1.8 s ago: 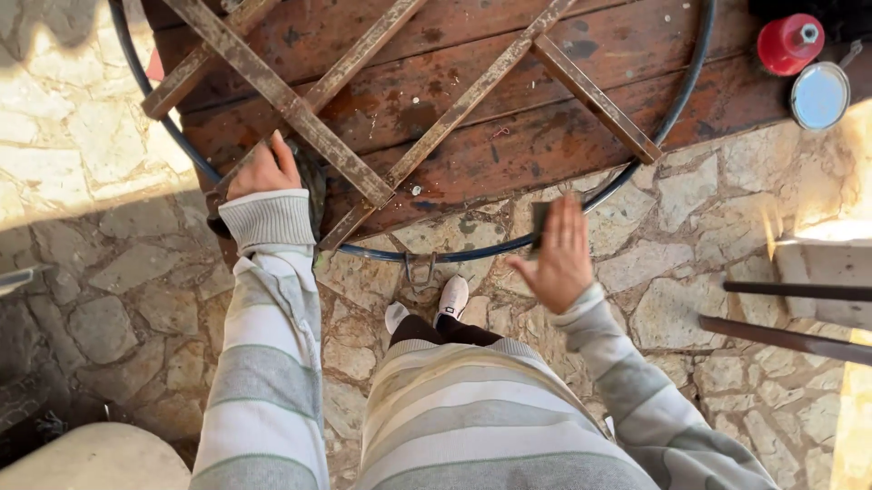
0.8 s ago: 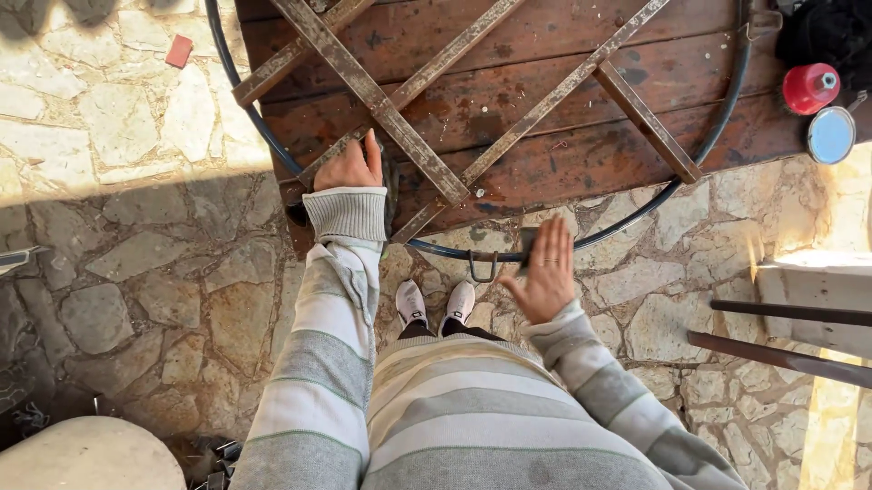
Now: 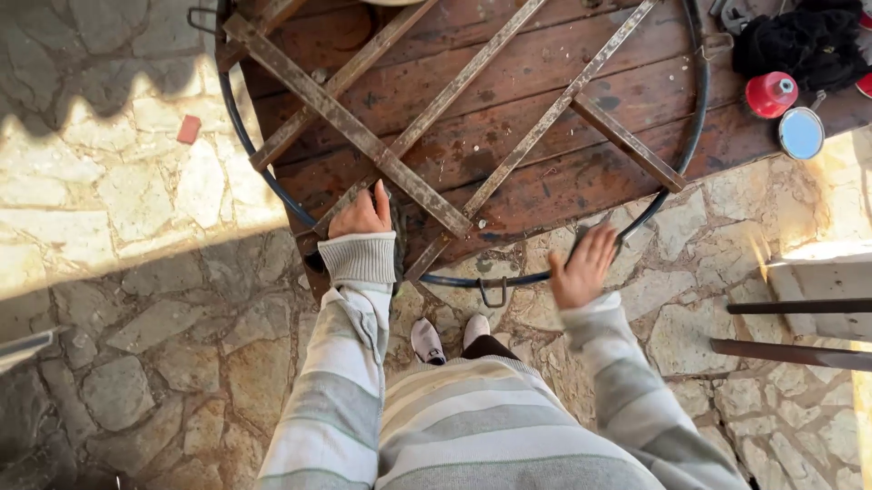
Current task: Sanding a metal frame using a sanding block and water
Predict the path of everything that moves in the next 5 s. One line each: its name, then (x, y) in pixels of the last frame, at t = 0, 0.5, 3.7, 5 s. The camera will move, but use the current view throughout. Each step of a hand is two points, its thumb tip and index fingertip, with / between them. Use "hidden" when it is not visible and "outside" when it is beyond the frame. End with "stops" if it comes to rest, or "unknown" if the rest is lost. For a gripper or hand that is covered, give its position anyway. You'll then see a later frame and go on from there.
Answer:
black sandpaper piece: (589, 245) (534, 271) (575, 255) (623, 224)
dirty green-grey rag: (391, 231) (394, 231) hidden (476, 367)
right hand: (542, 247)/(594, 218) (490, 302)/(528, 254) (573, 275)/(571, 247) (592, 241)/(635, 204)

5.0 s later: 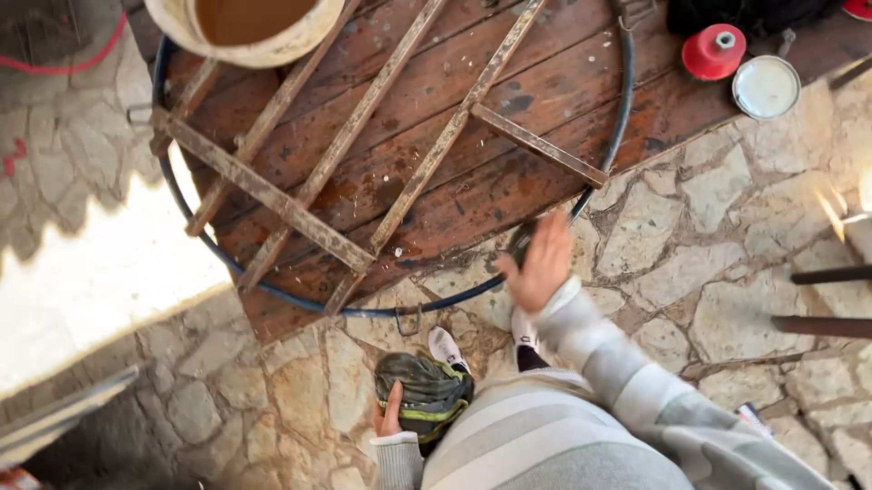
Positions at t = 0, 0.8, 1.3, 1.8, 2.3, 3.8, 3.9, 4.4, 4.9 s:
black sandpaper piece: (526, 241) (510, 265) (500, 278) (535, 240) (457, 291) (467, 287) (509, 262) (459, 301) (459, 301)
dirty green-grey rag: (422, 392) (358, 390) (351, 394) (350, 398) (349, 394) (354, 390) (353, 390) (361, 389) (431, 360)
left hand: (395, 384)/(389, 383) (337, 373)/(336, 377) (330, 373)/(326, 375) (332, 376)/(329, 380) (336, 376)/(325, 374) (344, 365)/(322, 377) (344, 366)/(332, 371) (355, 366)/(330, 375) (439, 376)/(439, 347)
right hand: (491, 263)/(540, 216) (495, 261)/(547, 251) (481, 271)/(536, 265) (513, 248)/(560, 245) (453, 282)/(506, 272) (464, 279)/(512, 273) (497, 253)/(545, 252) (525, 234)/(573, 229) (527, 238)/(555, 223)

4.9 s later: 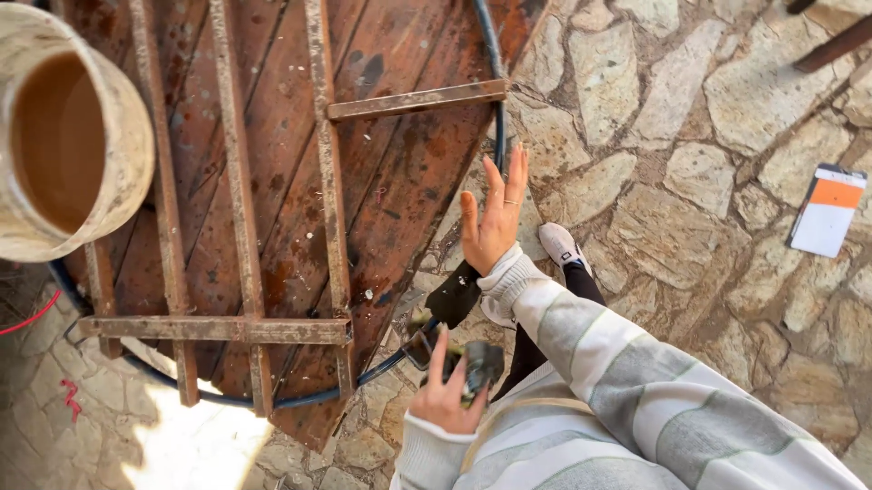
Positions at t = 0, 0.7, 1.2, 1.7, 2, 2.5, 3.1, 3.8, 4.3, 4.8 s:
black sandpaper piece: (454, 295) (468, 264) (469, 240) (489, 153) (483, 177) (611, 148) (644, 106) (642, 65) (674, 63) (690, 97)
dirty green-grey rag: (467, 365) (434, 372) (465, 384) (460, 381) (444, 386) (433, 313) (468, 219) (449, 293) (459, 259) (493, 178)
left hand: (485, 374)/(466, 348) (479, 359)/(456, 323) (461, 392)/(435, 367) (448, 403)/(418, 389) (417, 402)/(394, 394) (441, 321)/(414, 313) (514, 152)/(484, 152) (485, 273)/(452, 268) (498, 222)/(482, 233) (506, 117)/(491, 140)
right hand: (469, 193)/(484, 158) (447, 273)/(486, 235) (438, 252)/(481, 209) (459, 160)/(513, 118) (444, 189)/(505, 145) (617, 153)/(610, 119) (669, 95)/(655, 105) (678, 96)/(661, 48) (711, 99)/(694, 34) (724, 118)/(709, 72)

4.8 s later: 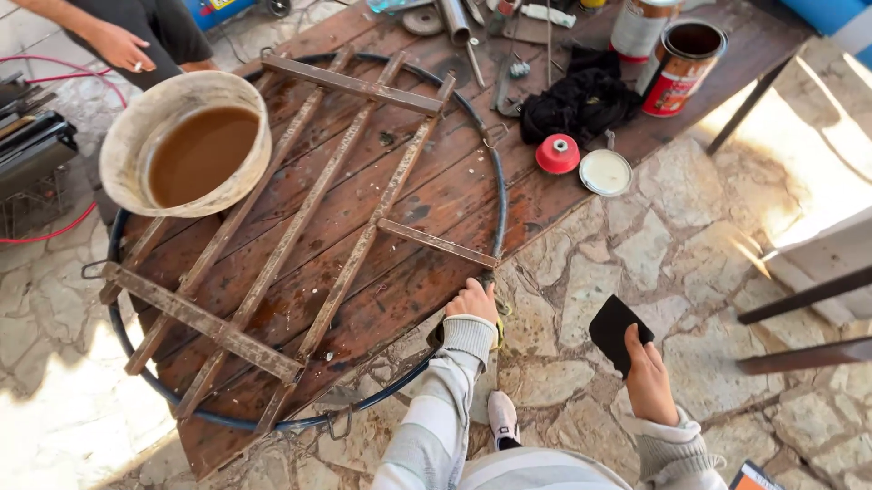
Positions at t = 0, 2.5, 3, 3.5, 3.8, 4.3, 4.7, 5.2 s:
black sandpaper piece: (619, 333) (237, 158) (188, 120) (398, 147) (535, 245) (511, 244) (514, 234) (488, 289)
dirty green-grey rag: (466, 320) hidden hidden (346, 446) (370, 449) (403, 421) stops
right hand: (638, 360)/(631, 322) (234, 183)/(231, 157) (171, 81)/(178, 103) (411, 126)/(408, 129) (546, 229)/(537, 232) (468, 264)/(501, 228) (472, 245)/(500, 213) (465, 314)/(483, 264)

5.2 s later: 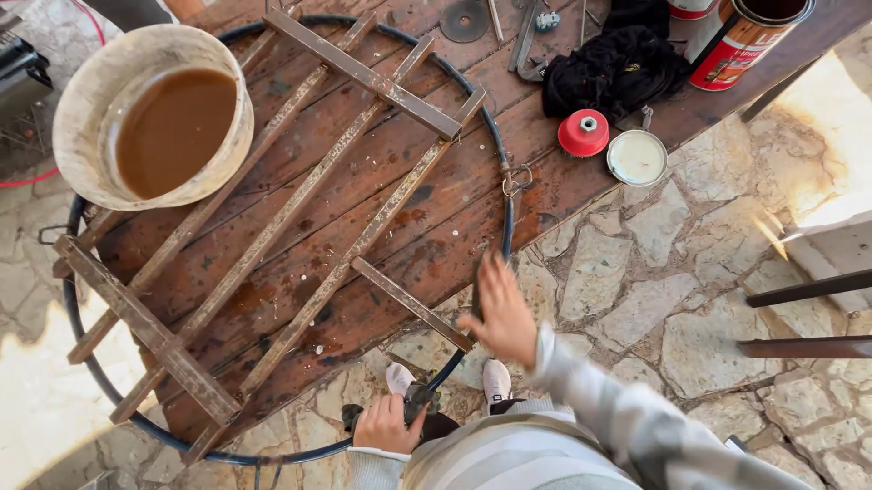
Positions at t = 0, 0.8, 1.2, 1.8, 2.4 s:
black sandpaper piece: (484, 289) (483, 295) (495, 276) (477, 307) (483, 303)
right hand: (456, 317)/(480, 258) (471, 332)/(468, 266) (487, 294)/(483, 241) (453, 336)/(471, 270) (460, 334)/(475, 283)

